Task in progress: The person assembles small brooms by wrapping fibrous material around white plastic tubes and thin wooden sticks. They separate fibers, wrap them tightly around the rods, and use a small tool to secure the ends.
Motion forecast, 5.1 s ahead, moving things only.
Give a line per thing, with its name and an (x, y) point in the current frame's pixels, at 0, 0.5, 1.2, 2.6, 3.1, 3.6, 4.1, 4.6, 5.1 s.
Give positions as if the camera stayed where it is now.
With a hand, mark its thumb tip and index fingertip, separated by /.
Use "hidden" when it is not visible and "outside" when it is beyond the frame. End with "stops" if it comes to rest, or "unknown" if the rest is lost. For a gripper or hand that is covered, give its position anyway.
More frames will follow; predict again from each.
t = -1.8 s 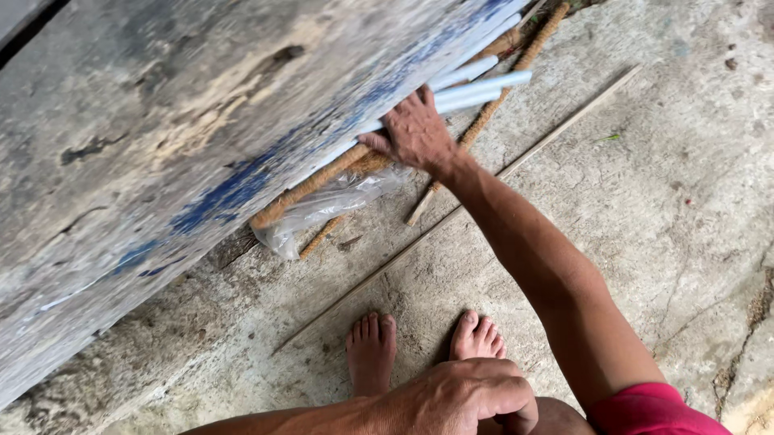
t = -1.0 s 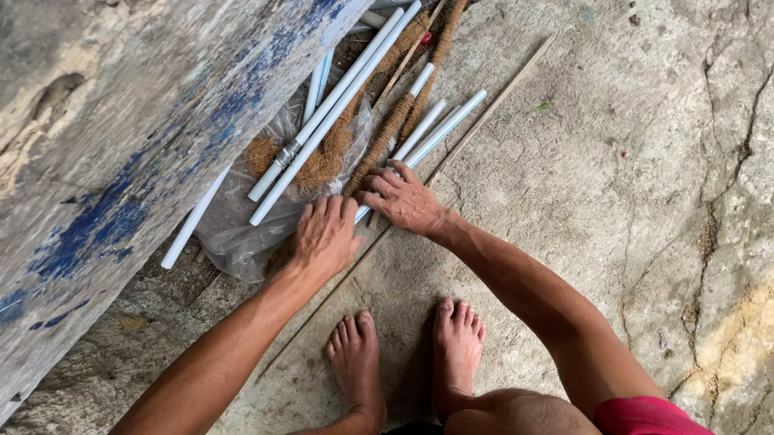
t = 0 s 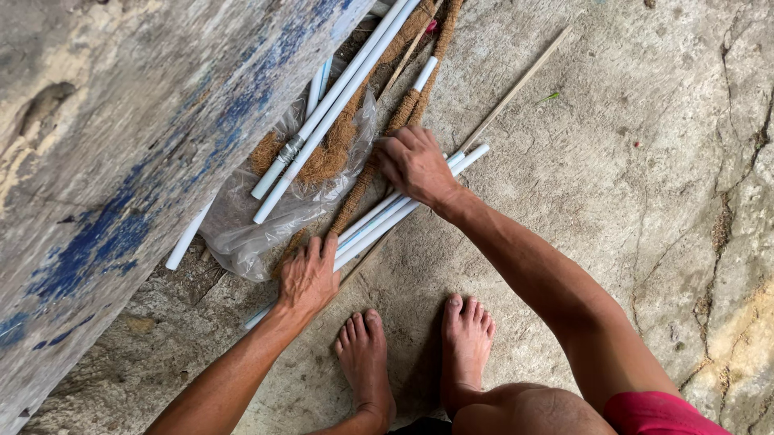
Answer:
short white plastic tube: (393, 199) (383, 214) stops
white plastic tube: (393, 221) (404, 261) stops
white plastic tube with blue stripe: (369, 231) (385, 215) (419, 268) stops
thick brown fiber roll: hidden hidden (419, 84) (469, 138) (520, 160) (538, 148) (526, 175) (450, 191) (477, 193)
slender brown fiber roll: hidden hidden (455, 150) hidden (581, 253) (587, 251) (544, 263) (500, 267) (513, 275)
pair of long white plastic tubes: (333, 106) (333, 106) (333, 98) (228, 144) stops
left hand: (333, 270)/(329, 234) (349, 251)/(334, 223) (317, 156)/(299, 120) (282, 175)/(261, 141) (291, 165)/(291, 166) (262, 164)/(255, 156) (460, 216)/(462, 210) (468, 209)/(471, 194) (486, 232)/(492, 206)
right hand: (379, 159)/(380, 145) (339, 136)/(350, 118) (452, 146)/(458, 130) (495, 193)/(508, 170) (555, 202)/(560, 198) (564, 198)/(576, 195) (531, 217)/(538, 206) (496, 249)/(500, 225) (492, 222)/(490, 206)

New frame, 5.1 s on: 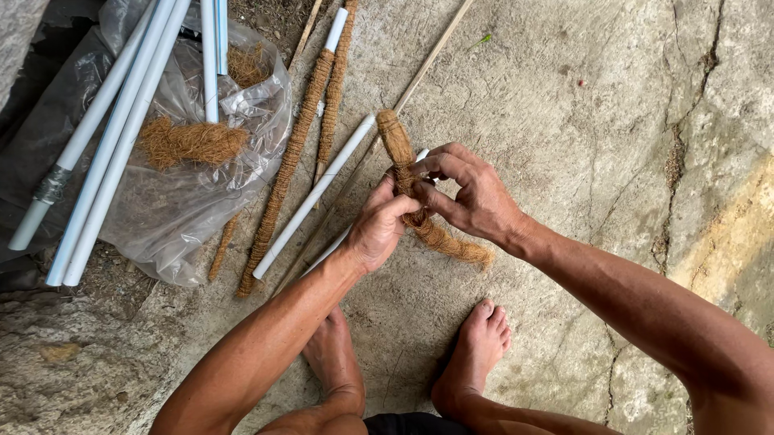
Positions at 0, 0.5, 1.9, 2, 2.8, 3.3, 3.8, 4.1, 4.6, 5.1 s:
thick brown fiber roll: (402, 160) (411, 164) (392, 156) (392, 154) (418, 158) (420, 172) (429, 191) (422, 192) (438, 212) (422, 220)
slender brown fiber roll: (452, 244) (450, 251) (444, 248) (445, 246) (451, 251) (447, 253) (448, 257) (446, 262) (439, 263) (440, 265)
left hand: (417, 202)/(425, 172) (422, 204)/(425, 177) (396, 191)/(397, 175) (398, 190)/(401, 176) (417, 204)/(420, 175) (415, 193)/(421, 184) (415, 209)/(425, 206) (411, 205)/(416, 202) (415, 216)/(415, 206) (424, 227)/(413, 220)
right hand: (419, 190)/(416, 172) (430, 186)/(431, 181) (579, 122)/(579, 122) (555, 137)/(553, 134) (430, 178)/(430, 164) (437, 176)/(440, 177) (479, 145)/(470, 145) (496, 126)/(492, 131) (547, 110)/(546, 113) (508, 136)/(498, 137)

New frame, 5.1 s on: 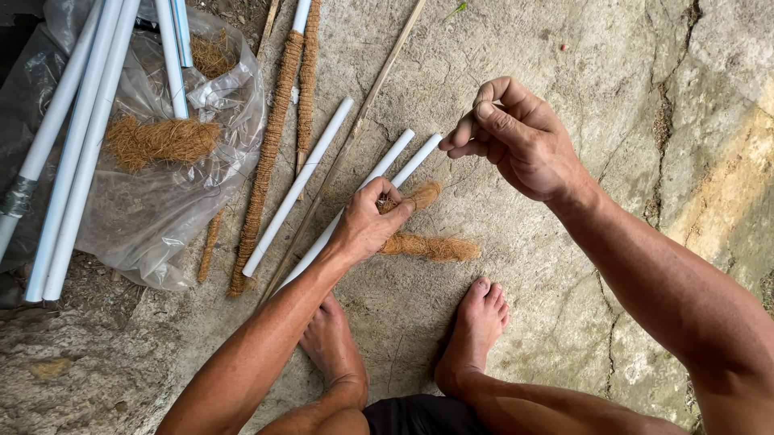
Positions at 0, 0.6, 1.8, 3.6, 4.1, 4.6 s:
thick brown fiber roll: (409, 202) (392, 172) (410, 184) (380, 196) (363, 190) (355, 182)
left hand: (411, 209)/(400, 203) (381, 185)/(383, 176) (398, 197)/(405, 171) (386, 194)/(375, 176) (372, 196)/(355, 173) (351, 172)/(352, 164)
right hand: (487, 106)/(477, 107) (531, 82)/(530, 90) (433, 182)/(436, 162) (657, 91)/(664, 89) unknown

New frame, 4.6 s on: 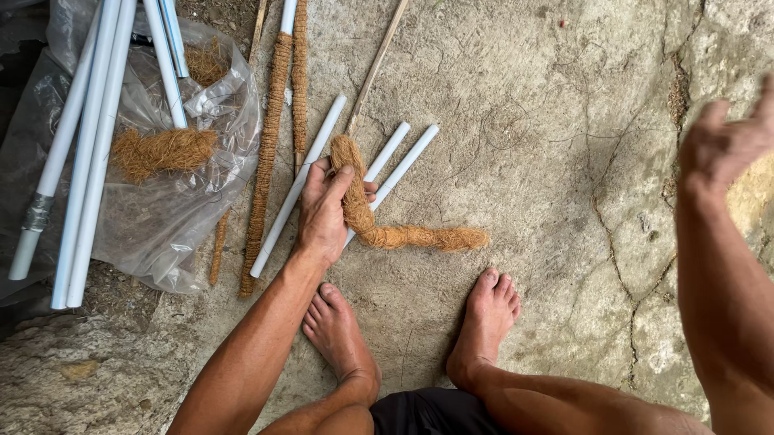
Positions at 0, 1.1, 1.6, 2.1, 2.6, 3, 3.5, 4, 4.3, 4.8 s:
white plastic tube: (375, 168) (375, 168) (375, 168) (375, 168) (375, 168) (375, 168) (375, 168) (375, 168) (375, 168) (315, 232)
white plastic tube with blue stripe: (369, 208) (369, 208) (369, 208) (369, 208) (369, 208) (369, 208) (369, 208) (369, 208) (369, 208) (325, 234)
thick brown fiber roll: (351, 179) (305, 160) (328, 161) (337, 159) (295, 149) (284, 152) (331, 151) (367, 181) (352, 151) (476, 159)
slender brown fiber roll: (429, 237) (463, 238) (463, 238) (463, 238) (463, 238) (463, 238) (463, 238) (463, 238) (468, 228) (478, 234)
left hand: (346, 169)/(348, 161) (280, 142)/(298, 139) (323, 152)/(326, 138) (352, 165)/(338, 140) (315, 153)/(288, 126) (305, 154)/(279, 130) (354, 165)/(340, 134) (377, 196)/(354, 174) (363, 171)/(340, 141) (380, 221)/(357, 187)

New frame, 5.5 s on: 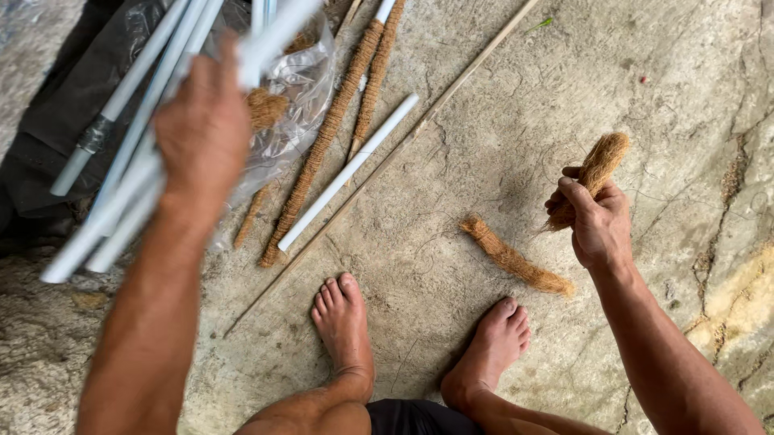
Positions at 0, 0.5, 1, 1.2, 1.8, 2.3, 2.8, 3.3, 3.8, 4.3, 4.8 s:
short white plastic tube: (348, 172) (349, 170) (350, 181) (381, 250) (119, 50) (70, 105) (70, 105) (70, 105) (70, 105) (70, 105) hidden
white plastic tube: (169, 139) (136, 45) stops
white plastic tube with blue stripe: (187, 157) (128, 63) stops
fiber-wrapped wooden stick: (380, 63) (380, 63) (380, 63) (380, 63) (380, 63) (380, 63) (380, 63) (380, 63) (383, 53) (317, 38) (149, 24)
long thin wooden stick: (399, 145) (399, 145) (399, 145) (399, 145) (399, 145) (402, 139) (435, 148) (455, 160) (466, 152) stops
thick brown fiber roll: (589, 179) (546, 189) (550, 196) (556, 195) (566, 195) (547, 192) (535, 195) (536, 193) (538, 196) (546, 198) (545, 198)
left hand: (234, 93)/(222, 40) (361, 192)/(348, 185) (334, 207)/(332, 186) (357, 261)/(371, 251) (131, 113)/(104, 83) (358, 215)/(346, 200) (376, 223)/(379, 212) (378, 191)/(377, 180) (360, 150)/(352, 146) (278, 138)/(285, 128) (108, 131)/(114, 123)
right hand: (565, 180)/(562, 174) (526, 199)/(525, 195) (526, 204)/(526, 204) (535, 200)/(534, 202) (543, 198)/(540, 202) (525, 202)/(525, 203) (515, 206)/(514, 206) (514, 205)/(513, 204) (517, 207)/(515, 205) (523, 208)/(522, 207) (524, 207)/(523, 208)

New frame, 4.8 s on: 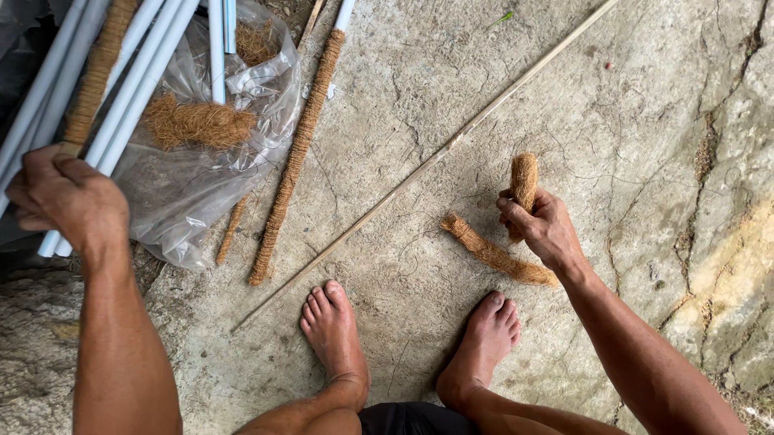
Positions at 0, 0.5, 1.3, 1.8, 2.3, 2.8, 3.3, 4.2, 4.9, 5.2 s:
fiber-wrapped white tube: (305, 135) (305, 135) (305, 135) (305, 135) (305, 135) (305, 135) (305, 135) (302, 145) (379, 181) (382, 188)
fiber-wrapped wooden stick: (106, 51) (210, 83) (210, 83) (210, 83) (217, 84) (144, 67) (355, 116) (436, 148) stops
left hand: (74, 161)/(80, 152) (289, 194)/(279, 179) (360, 219)/(353, 214) (209, 146)/(205, 130) (189, 127)/(170, 110) (135, 118)/(126, 99) (315, 153)/(296, 149) (306, 164)/(291, 146) (371, 201)/(364, 173) (375, 207)/(369, 181)

